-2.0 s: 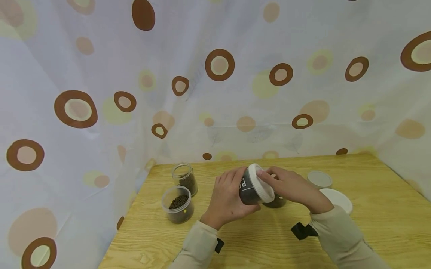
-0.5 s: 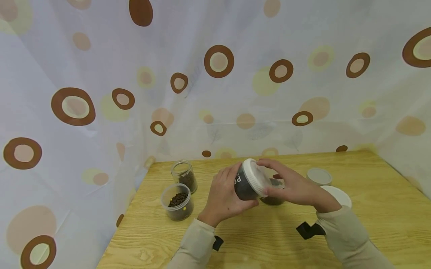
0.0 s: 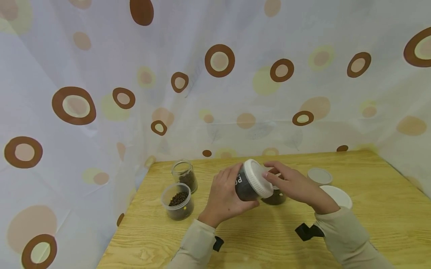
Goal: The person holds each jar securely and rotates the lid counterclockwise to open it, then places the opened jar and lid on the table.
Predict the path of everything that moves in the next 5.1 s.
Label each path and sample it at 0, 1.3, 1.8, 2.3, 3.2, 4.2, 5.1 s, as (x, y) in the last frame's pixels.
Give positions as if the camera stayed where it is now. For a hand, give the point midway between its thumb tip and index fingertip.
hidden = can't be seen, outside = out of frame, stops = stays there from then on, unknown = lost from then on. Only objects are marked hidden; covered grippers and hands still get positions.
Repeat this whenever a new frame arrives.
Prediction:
right hand: (265, 167) (262, 179) (263, 179) (265, 168) (258, 175) (259, 175) (259, 171)

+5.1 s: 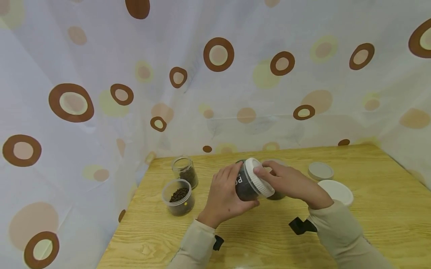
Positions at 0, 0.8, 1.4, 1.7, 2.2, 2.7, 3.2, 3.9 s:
clear plastic tub of coffee beans: (244, 185) (240, 185) (234, 188) (225, 200) (192, 230) (176, 230) (173, 226) (173, 227)
white ribbed screw lid: (259, 177) (255, 177) (262, 176) (273, 179) (283, 184) (295, 194) (310, 200) (320, 203)
left hand: (255, 180) (252, 181) (238, 183) (228, 195) (197, 220) (180, 223) (177, 220) (176, 221)
right hand: (259, 167) (256, 171) (262, 171) (271, 173) (280, 177) (293, 186) (306, 191) (318, 192)

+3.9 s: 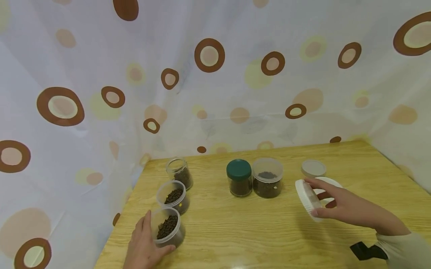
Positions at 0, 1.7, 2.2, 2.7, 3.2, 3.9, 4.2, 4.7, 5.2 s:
white ribbed screw lid: (309, 200) (341, 223) (356, 223) stops
glass jar of coffee beans (green-lidded): (240, 186) (240, 186) (240, 186) (240, 186) (244, 186) (242, 188) (242, 188) (235, 175) (243, 171)
green jar lid: (238, 169) (238, 169) (238, 169) (238, 169) (241, 169) (240, 171) (240, 170) (235, 158) (249, 162)
left hand: (170, 222) (210, 207) (221, 187) (240, 165) (246, 168) (244, 170) (246, 172) (242, 159) (251, 162)
right hand: (310, 190) (336, 212) (302, 179) (274, 176) (273, 184) (274, 189) (276, 187) (270, 179) (255, 159)

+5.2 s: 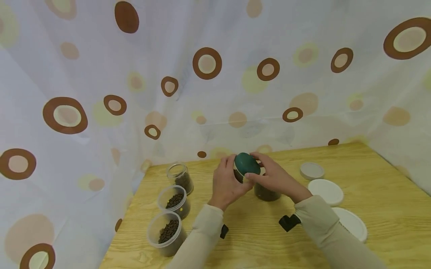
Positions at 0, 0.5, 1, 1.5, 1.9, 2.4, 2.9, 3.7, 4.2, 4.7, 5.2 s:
green jar lid: (247, 164) (250, 160) (255, 160) (252, 161) (251, 162) (249, 163) (251, 165) (252, 169) (253, 168) (256, 168) (252, 164)
right hand: (253, 162) (250, 154) (255, 152) (252, 153) (250, 153) (247, 158) (250, 160) (252, 159) (254, 157) (256, 160) (253, 159)

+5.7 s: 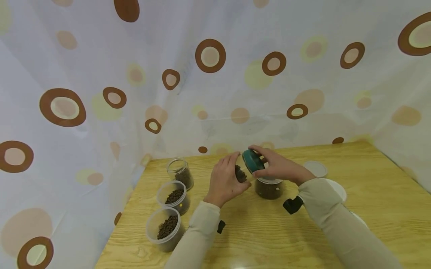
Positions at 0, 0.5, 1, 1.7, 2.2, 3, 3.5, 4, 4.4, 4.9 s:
glass jar of coffee beans (green-lidded): (242, 170) (240, 164) (242, 159) (240, 161) (238, 162) stops
green jar lid: (254, 162) (252, 156) (253, 151) (251, 153) (249, 155) stops
left hand: (249, 166) (247, 160) (248, 154) (247, 156) (245, 158) (244, 159) stops
right hand: (253, 158) (249, 145) (251, 140) (251, 144) (250, 145) (248, 148) (249, 149) (255, 142) (252, 147) (247, 149)

